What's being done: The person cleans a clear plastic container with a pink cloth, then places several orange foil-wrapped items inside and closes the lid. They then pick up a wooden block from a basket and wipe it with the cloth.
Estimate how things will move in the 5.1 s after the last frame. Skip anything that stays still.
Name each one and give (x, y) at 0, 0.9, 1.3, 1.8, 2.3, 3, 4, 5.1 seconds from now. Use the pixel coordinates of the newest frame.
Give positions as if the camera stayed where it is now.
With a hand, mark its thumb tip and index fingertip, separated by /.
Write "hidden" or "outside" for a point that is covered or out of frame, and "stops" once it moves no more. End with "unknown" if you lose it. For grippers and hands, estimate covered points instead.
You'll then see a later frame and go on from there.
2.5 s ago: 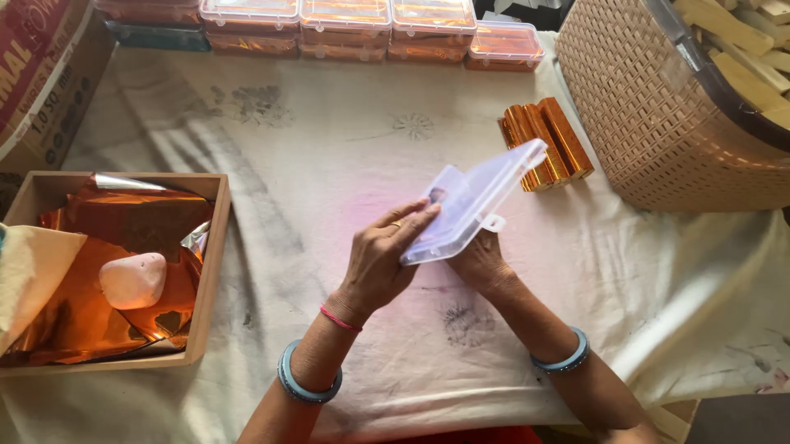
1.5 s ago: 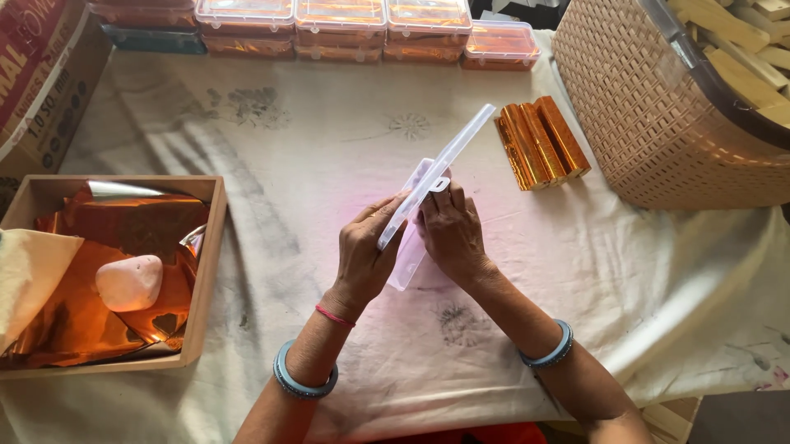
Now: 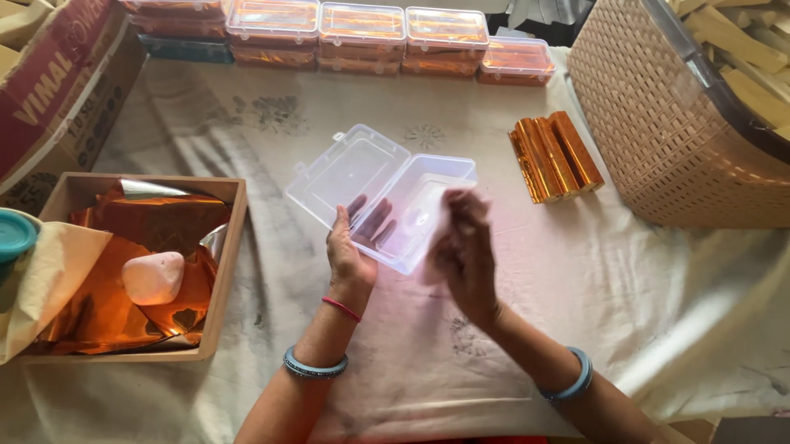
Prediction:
clear plastic hinged container: (395, 203) (419, 216) (459, 261) (424, 226) (406, 213) (436, 212) (429, 204) (435, 202)
pink cloth: (451, 234) (491, 234) (467, 287) (495, 245) (481, 227) (480, 218) (461, 201) (503, 214)
left hand: (337, 207)/(365, 196) (363, 203)/(388, 198) (415, 227)/(432, 214) (380, 206)/(394, 199) (353, 201)/(369, 210) (403, 236)/(424, 240) (423, 243)/(439, 235) (399, 209)/(387, 180)
right hand: (441, 241)/(445, 209) (509, 199)/(485, 177) (502, 211)/(457, 201) (501, 207)/(469, 203) (477, 223)/(486, 199) (472, 248)/(466, 227) (445, 230)/(440, 204) (520, 185)/(513, 185)

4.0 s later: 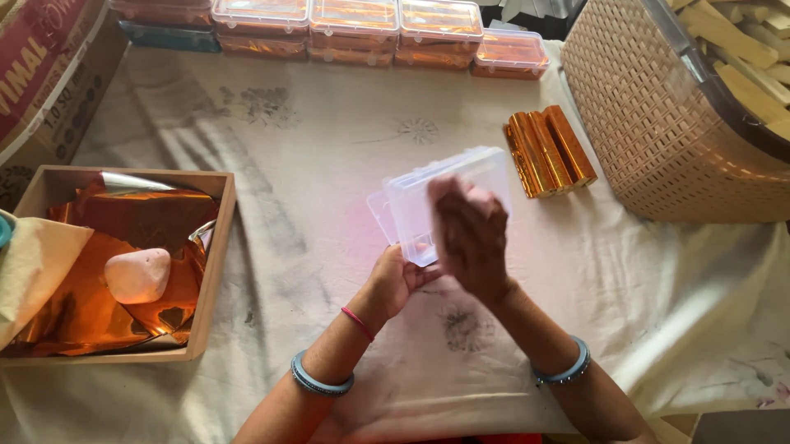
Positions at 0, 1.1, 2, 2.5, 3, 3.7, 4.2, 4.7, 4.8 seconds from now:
clear plastic hinged container: (426, 203) (433, 200) (425, 231) (429, 224) (434, 214) (451, 202) (432, 211) (444, 210) (446, 207)
pink cloth: (459, 200) (500, 214) (442, 175) (436, 165) (474, 170) (402, 190) (453, 157) (499, 205) (507, 209)
left hand: (420, 242)/(435, 234) (397, 208)/(385, 178) (442, 262)/(388, 187) (435, 269)/(382, 183) (445, 269)/(392, 184) (439, 271)/(381, 188) (441, 258)/(383, 183) (429, 235)/(388, 188) (429, 239)/(393, 186)
right hand: (443, 228)/(438, 203) (517, 185)/(510, 185) (431, 202)/(432, 177) (419, 171)/(419, 158) (461, 177)/(476, 170) (395, 213)/(393, 185) (442, 163)/(444, 160) (492, 194)/(502, 205) (501, 201)/(508, 212)

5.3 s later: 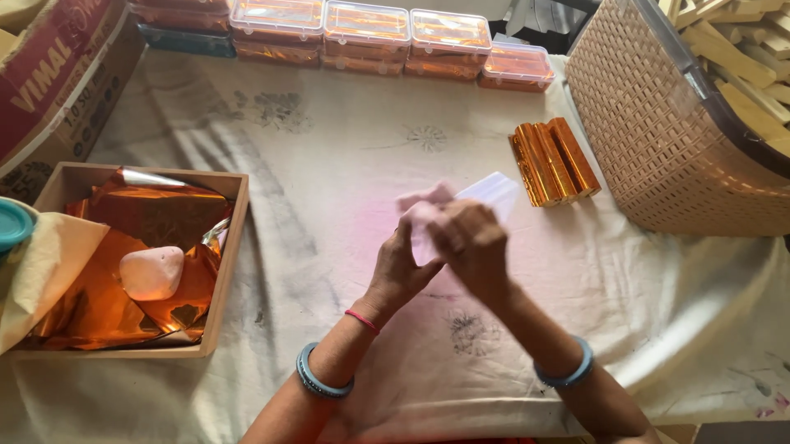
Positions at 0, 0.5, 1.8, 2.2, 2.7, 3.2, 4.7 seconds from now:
clear plastic hinged container: (475, 203) (447, 223) (408, 192) (421, 196) (421, 181) (415, 195) (424, 315)
pink cloth: (427, 207) (492, 182) (446, 220) (471, 205) (443, 221) (451, 212) (437, 241)
left hand: (444, 258)/(420, 217) (441, 249)/(417, 220) (405, 217)/(376, 199) (405, 219)/(414, 203) (386, 208)/(406, 204) (376, 208)/(389, 208) (420, 246)/(405, 210)
right hand: (431, 224)/(435, 219) (500, 173)/(496, 183) (434, 234)/(441, 228) (445, 235)/(457, 207) (446, 241)/(447, 220) (452, 229)/(446, 208) (428, 250)/(429, 248)

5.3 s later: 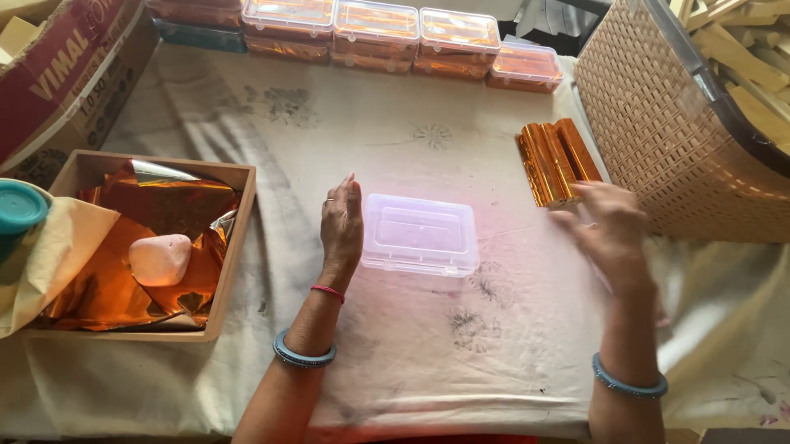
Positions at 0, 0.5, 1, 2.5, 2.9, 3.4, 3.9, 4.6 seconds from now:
clear plastic hinged container: (420, 234) (426, 231) (434, 225) (432, 210) (433, 212) (433, 209) (431, 210) (423, 196)
pink cloth: (548, 255) (628, 271) stops
orange foil roll: (541, 164) (541, 164) (541, 164) (539, 154) (534, 153) (533, 152) (519, 147) (433, 209)
left hand: (353, 185)/(352, 177) (366, 193)/(377, 171) (399, 212)/(355, 166) (413, 210)/(412, 188) (412, 210)/(412, 188) (412, 210)/(411, 187) (409, 208)/(410, 186) (401, 187)/(406, 171)
right hand: (548, 215)/(573, 185) (476, 229)/(474, 198) (483, 180)/(467, 197) (546, 183)/(558, 182) (535, 189)/(546, 175) (536, 193)/(547, 173) (543, 178)/(555, 167) (471, 225)/(464, 207)

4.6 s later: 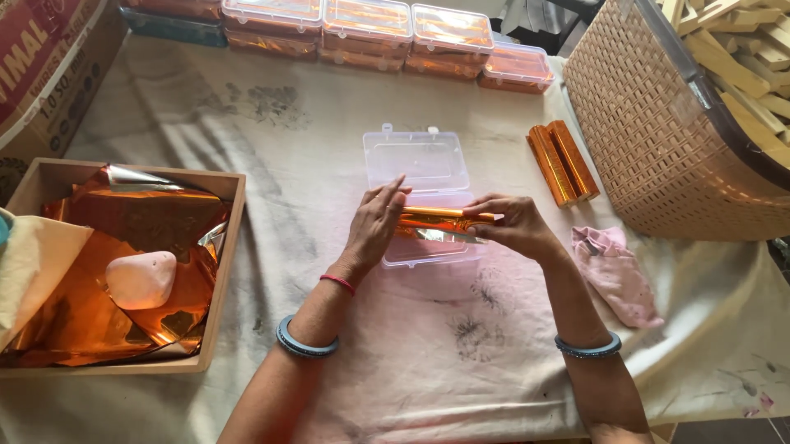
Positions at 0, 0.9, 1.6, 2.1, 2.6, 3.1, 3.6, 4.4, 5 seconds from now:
orange foil roll: (442, 221) (437, 206) (434, 200) (436, 203) (434, 202) (433, 201) (433, 201) (429, 203) (428, 205)
orange foil roll: (552, 165) (552, 165) (552, 165) (552, 165) (550, 156) (546, 157) (547, 158) (527, 149) (443, 232)
left hand: (403, 194)/(404, 175) (408, 218)/(414, 200) (405, 212)/(405, 195) (403, 204)/(401, 191) (402, 206)/(396, 189) (401, 207)/(396, 188) (400, 209)/(395, 188) (393, 202)/(393, 189) (383, 199)/(394, 189)
right hand: (472, 231)/(464, 213) (460, 216)/(463, 195) (460, 199)/(462, 183) (497, 179)/(502, 171) (564, 181)/(568, 177) (546, 190)/(561, 174) (547, 191)/(564, 174) (564, 177)/(551, 163) (486, 235)/(466, 217)

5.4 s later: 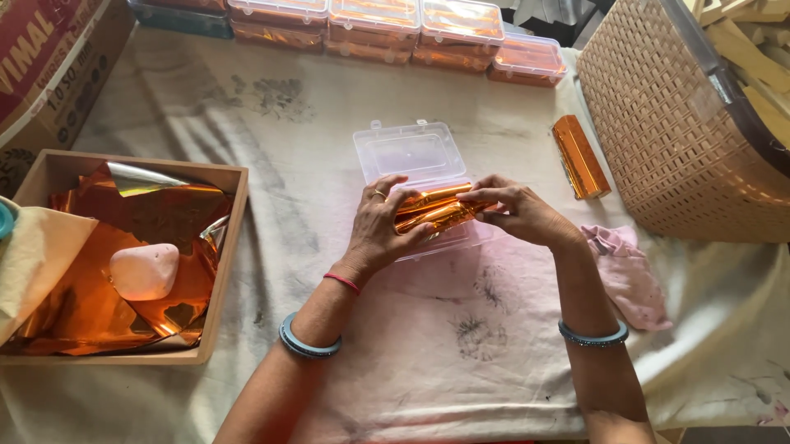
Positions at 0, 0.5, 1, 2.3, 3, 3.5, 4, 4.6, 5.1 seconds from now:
clear plastic hinged container: (422, 192) (418, 192) (416, 191) (422, 190) (425, 190) (418, 188) (406, 169) stops
orange foil roll: (434, 196) (435, 195) (431, 192) (432, 187) (432, 185) (428, 184) (447, 181) stops
orange foil roll: (438, 217) (437, 216) (433, 214) (435, 208) (437, 206) (435, 205) (382, 201) stops
orange foil roll: (580, 157) (580, 157) (580, 157) (580, 157) (576, 148) (558, 137) (438, 227) (428, 210) (425, 204)
left hand: (428, 228)/(415, 195) (412, 238)/(414, 208) (417, 231)/(415, 213) (406, 225)/(409, 207) (409, 218)/(412, 206) (406, 214)/(408, 204) (387, 177)/(447, 178) (415, 189)/(430, 190) (419, 189)/(431, 188)
right hand: (476, 218)/(459, 199) (464, 222)/(460, 201) (458, 219)/(453, 201) (478, 195)/(478, 179) (577, 162)/(588, 152) (566, 160)/(576, 131) (479, 240)/(465, 197) (446, 230)/(440, 189) (455, 225)/(443, 187)

